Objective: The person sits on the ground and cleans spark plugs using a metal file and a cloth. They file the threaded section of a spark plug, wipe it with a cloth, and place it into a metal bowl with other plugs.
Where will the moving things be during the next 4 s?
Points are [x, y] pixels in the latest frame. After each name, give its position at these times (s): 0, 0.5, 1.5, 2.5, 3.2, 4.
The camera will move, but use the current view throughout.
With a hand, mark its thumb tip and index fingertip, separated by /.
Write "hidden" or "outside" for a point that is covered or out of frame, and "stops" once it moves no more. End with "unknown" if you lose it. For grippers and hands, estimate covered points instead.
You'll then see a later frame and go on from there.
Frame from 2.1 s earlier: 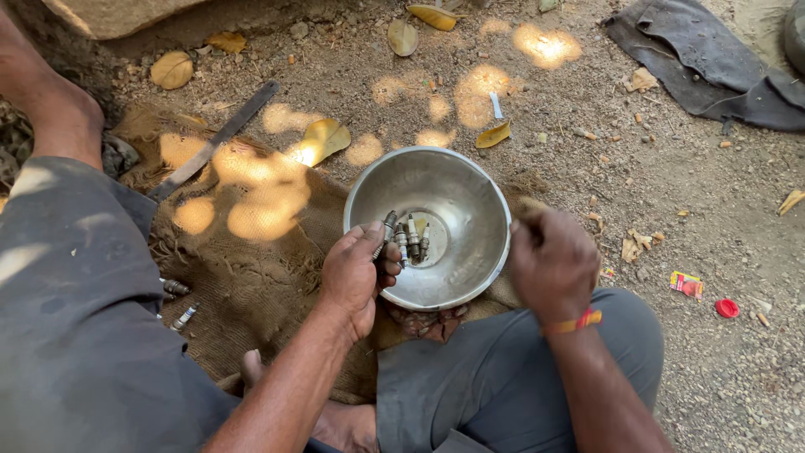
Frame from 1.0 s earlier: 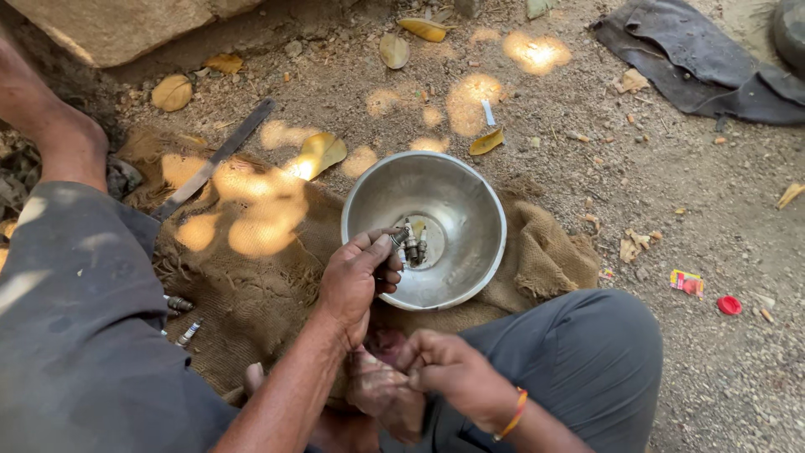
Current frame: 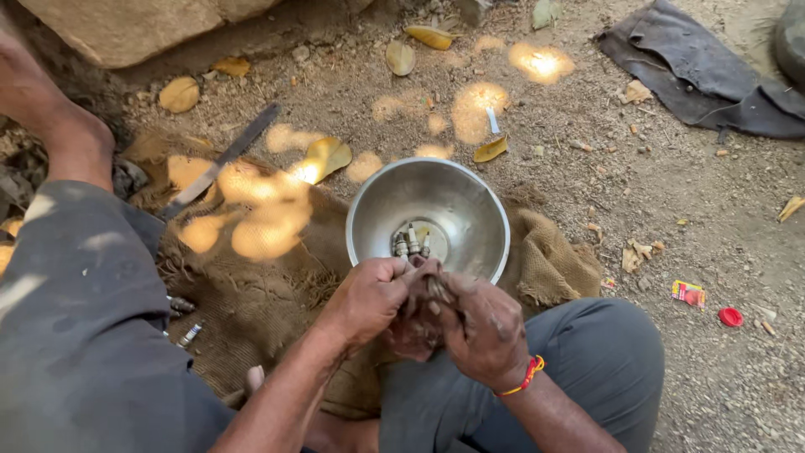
spark plug: [413, 278] [424, 291] [392, 257] [246, 194] [239, 138] [446, 273]
flat metal file: [224, 160] [224, 160] [224, 160] [224, 160] [221, 107] [446, 228]
dark red patterned cloth: [419, 317] [443, 316] [417, 344] hidden hidden [429, 377]
left hand: [429, 268]/[416, 305] [445, 284]/[434, 291] [422, 267]/[414, 248] [264, 192]/[258, 192] [240, 141]/[240, 155] [440, 272]/[444, 273]
right hand: [439, 297]/[444, 270] [460, 275]/[457, 277] [441, 314]/[431, 308] [574, 123]/[585, 113] [429, 262]/[428, 249] [483, 255]/[454, 237]

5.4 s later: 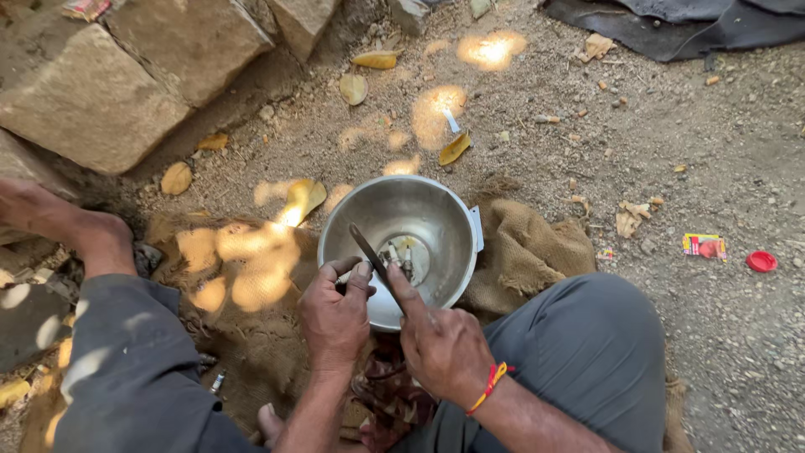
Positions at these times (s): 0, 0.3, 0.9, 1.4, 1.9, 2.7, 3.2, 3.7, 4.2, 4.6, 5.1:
spark plug: [358, 272] [361, 276] [366, 258] [363, 260] [359, 263] [348, 263] [366, 268] [372, 268] [371, 264] [362, 263] [323, 252]
flat metal file: [381, 272] [378, 258] [378, 259] [375, 259] [372, 255] [376, 261] [400, 250] [398, 248] [391, 254] [391, 255] [370, 280]
left hand: [366, 265]/[361, 264] [368, 263]/[366, 270] [351, 245]/[361, 253] [362, 253]/[362, 253] [370, 267]/[361, 254] [364, 263]/[358, 253] [380, 269]/[372, 254] [388, 269]/[381, 254] [369, 251]/[371, 258] [378, 259]/[370, 255] [308, 237]/[324, 258]
right hand: [408, 321]/[400, 263] [400, 307]/[393, 251] [414, 306]/[404, 249] [413, 302]/[401, 245] [408, 301]/[397, 241] [407, 307]/[396, 246] [412, 286]/[413, 231] [412, 286]/[411, 227] [406, 294]/[403, 233] [407, 295]/[401, 233] [401, 322]/[393, 263]

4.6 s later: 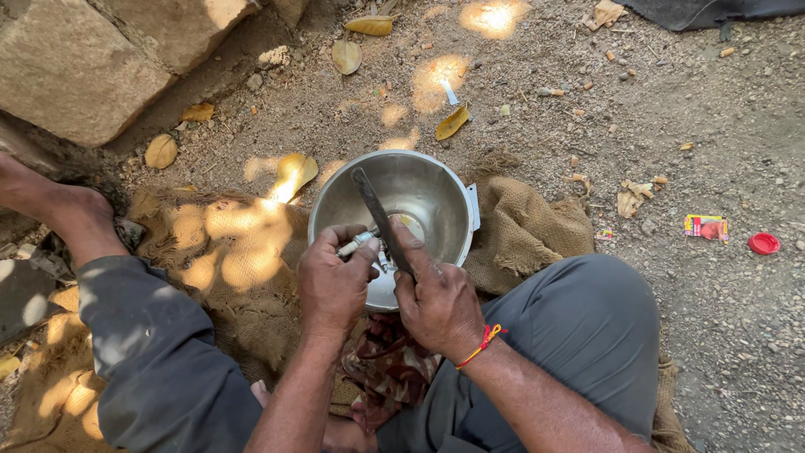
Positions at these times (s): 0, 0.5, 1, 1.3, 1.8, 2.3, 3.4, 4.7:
spark plug: [357, 242] [316, 230] [371, 249] [381, 258] [314, 231] [372, 256] [373, 262] [338, 224]
flat metal file: [389, 234] [369, 258] [403, 221] [396, 228] [372, 268] [400, 230] [400, 230] [380, 261]
left hand: [374, 238]/[365, 234] [300, 214]/[317, 237] [374, 234]/[374, 243] [383, 247]/[387, 259] [299, 215]/[313, 223] [384, 248]/[383, 249] [389, 247]/[384, 257] [327, 203]/[340, 217]
right hand: [403, 275]/[397, 211] [397, 303]/[388, 242] [410, 269]/[417, 204] [412, 271]/[410, 209] [401, 313]/[386, 248] [412, 269]/[410, 205] [412, 271]/[412, 208] [398, 304]/[391, 240]

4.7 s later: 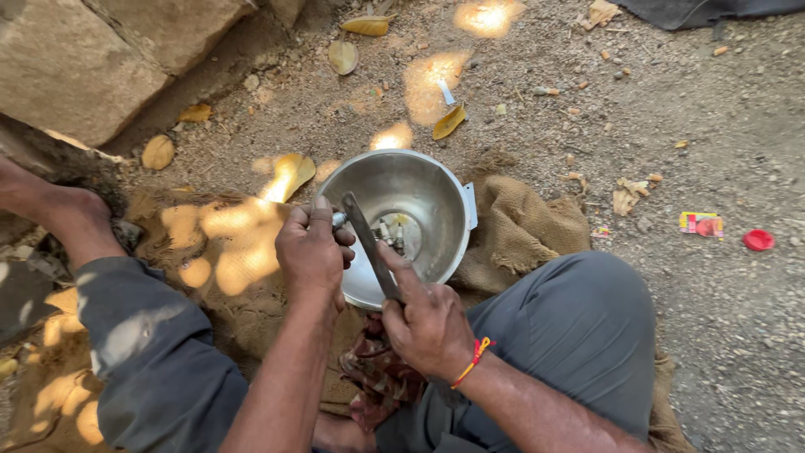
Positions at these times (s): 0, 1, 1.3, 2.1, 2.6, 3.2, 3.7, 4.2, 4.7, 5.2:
spark plug: [333, 221] [335, 236] [361, 241] [341, 224] [366, 244] [361, 248] [361, 244] [364, 237] [371, 247] [357, 243]
flat metal file: [376, 258] [379, 261] [392, 230] [383, 253] [394, 229] stops
left hand: [323, 201]/[336, 215] [345, 215]/[346, 233] [369, 221]/[365, 246] [331, 207]/[343, 217] [378, 238]/[374, 238] [366, 234]/[364, 239] [368, 227]/[365, 247] [360, 226]/[362, 231] [369, 235]/[371, 241] [352, 226]/[357, 241]
right hand: [394, 301]/[386, 237] [397, 308]/[390, 242] [402, 272]/[407, 211] [396, 292]/[392, 230] [407, 268]/[408, 208] [410, 269]/[413, 207] [404, 271]/[403, 211] [411, 268]/[413, 207] [408, 268]/[407, 203] [407, 272]/[411, 211]

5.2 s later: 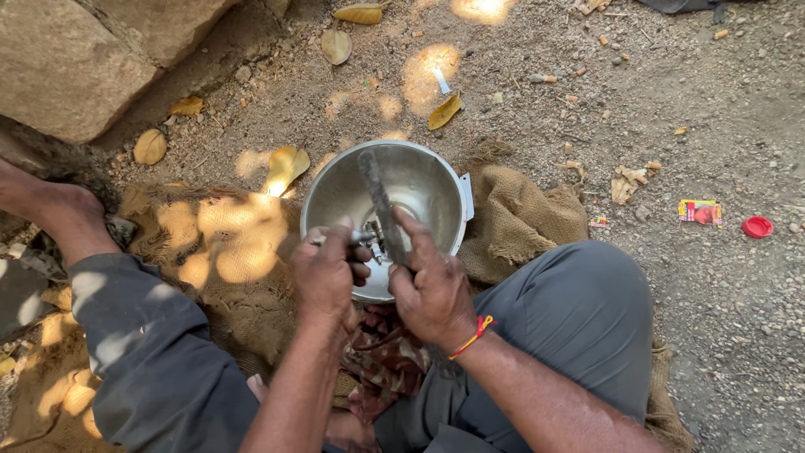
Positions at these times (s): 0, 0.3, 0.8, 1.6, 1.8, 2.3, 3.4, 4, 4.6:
spark plug: [350, 238] [362, 247] [364, 246] [366, 245] [367, 246] [368, 246] [398, 240] [396, 232] [391, 237]
flat metal file: [387, 223] [389, 220] [390, 219] [391, 221] [392, 222] [391, 224] [407, 243] [405, 248] [406, 251]
left hand: [344, 220]/[349, 236] [358, 231]/[371, 238] [361, 231]/[373, 240] [363, 231]/[373, 238] [365, 231]/[374, 239] [363, 228]/[372, 242] [81, 177]/[52, 168] outside outside
right hand: [400, 267]/[403, 204] [405, 264]/[401, 201] [406, 264]/[402, 201] [406, 264]/[403, 200] [405, 263]/[402, 200] [402, 260]/[400, 199] [410, 245]/[396, 219] [415, 236]/[399, 221] [406, 230]/[388, 222]

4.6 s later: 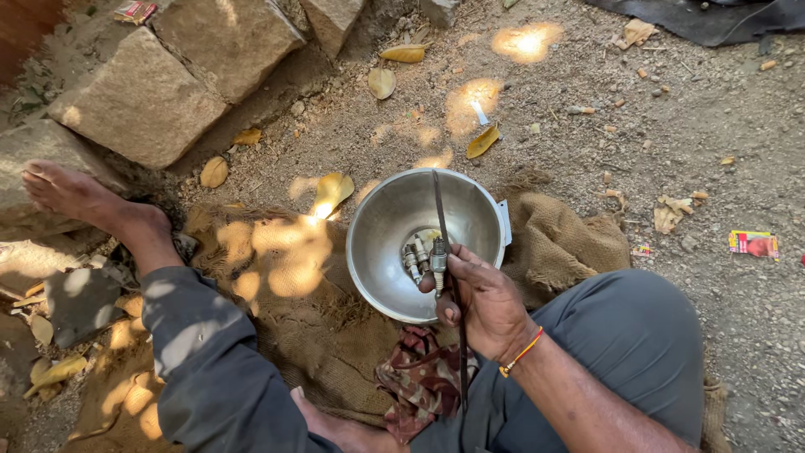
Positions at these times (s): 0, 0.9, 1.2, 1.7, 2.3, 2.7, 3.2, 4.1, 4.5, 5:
spark plug: [438, 263] [427, 253] [423, 249] [391, 211] [378, 186] [368, 183] [367, 173] [375, 176] [377, 181] [383, 186]
flat metal file: [452, 277] [449, 219] [440, 279] [436, 198] [398, 143] [399, 150] [399, 153] [395, 151] [396, 148] [400, 144]
left hand: [58, 168]/[14, 168] [300, 231]/[294, 210] [434, 251]/[420, 230] [403, 213]/[408, 213] [374, 186]/[387, 181] [379, 180]/[381, 169] [382, 166]/[380, 158] [390, 170]/[387, 164] [387, 166]/[384, 157] [395, 179]/[399, 176]
right hand: [452, 256]/[435, 248] [456, 252]/[439, 245] [436, 256]/[422, 253] [430, 172]/[421, 190] [412, 166]/[402, 122] [413, 175]/[399, 125] [411, 180]/[399, 124] [412, 178]/[392, 125] [415, 177]/[393, 124] [422, 172]/[401, 120]

